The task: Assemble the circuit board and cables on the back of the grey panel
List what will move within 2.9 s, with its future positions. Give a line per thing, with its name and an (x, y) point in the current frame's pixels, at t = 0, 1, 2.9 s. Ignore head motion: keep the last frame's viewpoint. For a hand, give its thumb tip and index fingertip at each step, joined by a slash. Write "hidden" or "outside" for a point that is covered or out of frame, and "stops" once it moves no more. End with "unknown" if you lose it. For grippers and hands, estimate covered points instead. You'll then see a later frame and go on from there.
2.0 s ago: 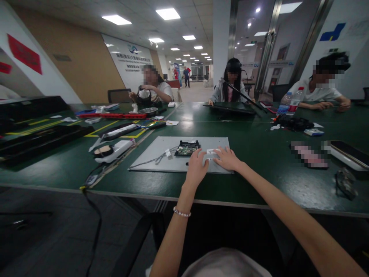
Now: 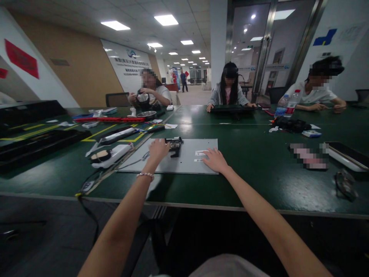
grey metal panel: (173, 155) (174, 153) (195, 157)
circuit board in black bracket: (172, 145) (174, 143) (215, 150)
left hand: (169, 145)/(165, 144) (174, 137)/(177, 135) (162, 147)/(155, 150)
right hand: (203, 159)/(204, 152) (202, 158)/(203, 151) (240, 140)/(240, 139)

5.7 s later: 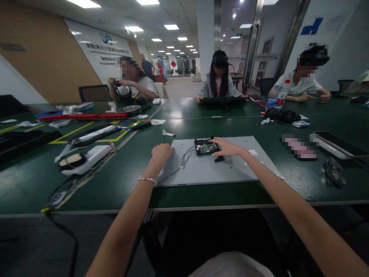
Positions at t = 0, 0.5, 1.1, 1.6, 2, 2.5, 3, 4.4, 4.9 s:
circuit board in black bracket: (206, 147) (210, 149) (216, 152) (217, 152) (217, 153) (216, 155) stops
left hand: (173, 148)/(168, 151) (173, 150)/(169, 152) (174, 146)/(169, 150) (201, 152)/(200, 138) (209, 162)/(208, 141) (196, 148)/(197, 137) (169, 131)/(164, 130) unknown
right hand: (213, 155)/(209, 141) (214, 158)/(210, 139) (221, 160)/(217, 142) (221, 160)/(218, 142) (221, 158)/(219, 144) (219, 160)/(218, 144) (219, 157)/(216, 144) stops

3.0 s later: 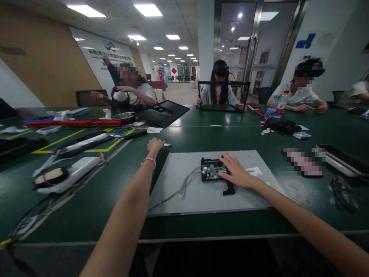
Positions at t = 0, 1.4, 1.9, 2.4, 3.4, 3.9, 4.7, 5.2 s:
white tape strip: (166, 145) hidden (165, 151) (174, 152) (199, 155) (193, 157) hidden hidden
right hand: (219, 174)/(217, 158) (220, 174)/(217, 160) (221, 174)/(217, 161) (223, 168)/(219, 156) (223, 156)/(219, 156) stops

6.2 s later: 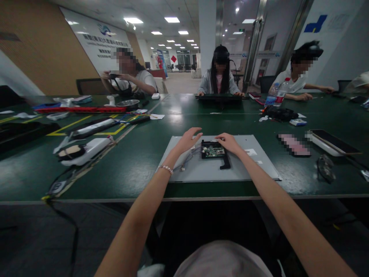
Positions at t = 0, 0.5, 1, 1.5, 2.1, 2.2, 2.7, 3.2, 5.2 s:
white tape strip: hidden (191, 143) (191, 137) (193, 154) (192, 154) (193, 155) (193, 155) (192, 153) (196, 158)
left hand: (201, 136)/(201, 130) (190, 142)/(193, 137) (189, 135)/(189, 136) (189, 150)/(191, 149) (192, 154)/(190, 151) (192, 154)/(191, 151) (190, 153)/(190, 150) (188, 150)/(191, 147) (193, 158)/(191, 153)
right hand: (219, 140)/(215, 139) (221, 138)/(217, 138) (218, 139)/(213, 138) (206, 152)/(198, 148) (199, 160)/(194, 161) (198, 159)/(195, 161) (200, 159)/(196, 162) (198, 161)/(196, 164) (203, 155)/(201, 159)

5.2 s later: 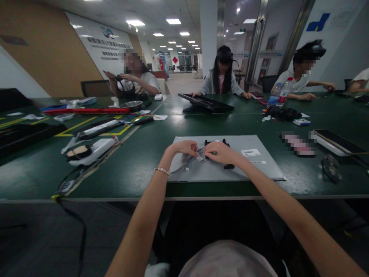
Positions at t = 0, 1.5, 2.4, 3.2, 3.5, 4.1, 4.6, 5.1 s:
grey metal panel: (218, 157) (214, 157) (190, 153) (173, 151) (172, 150) (166, 148) stops
circuit board in black bracket: (217, 148) (217, 148) (217, 148) (217, 148) (217, 148) (217, 148) (167, 138) (163, 136)
white tape strip: (199, 158) (147, 142) stops
left hand: (197, 157)/(195, 153) (184, 127)/(185, 132) (204, 137)/(201, 133) (201, 144)/(198, 143) (200, 146)/(199, 140) (195, 144)/(194, 139) (174, 142)/(169, 139) (171, 137)/(166, 136)
right hand: (207, 154)/(206, 159) (247, 158)/(243, 149) (220, 154)/(220, 146) (203, 150)/(203, 143) (202, 158)/(202, 146) (196, 167)/(195, 152) unknown

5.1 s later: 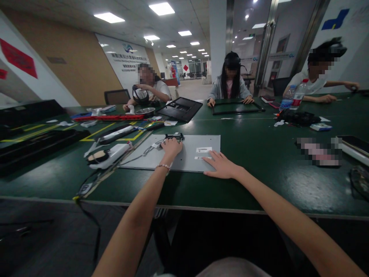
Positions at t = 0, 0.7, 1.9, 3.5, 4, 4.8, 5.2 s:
grey metal panel: (175, 152) (175, 152) (178, 153) (201, 158) (211, 161) (217, 162) (219, 163)
white tape strip: (155, 145) hidden (153, 137) (172, 133) stops
left hand: (181, 142)/(176, 141) (158, 150)/(159, 148) (153, 141)/(151, 136) (156, 144)/(156, 145) (162, 145)/(163, 146) (170, 139)/(172, 140) (173, 140)/(173, 142)

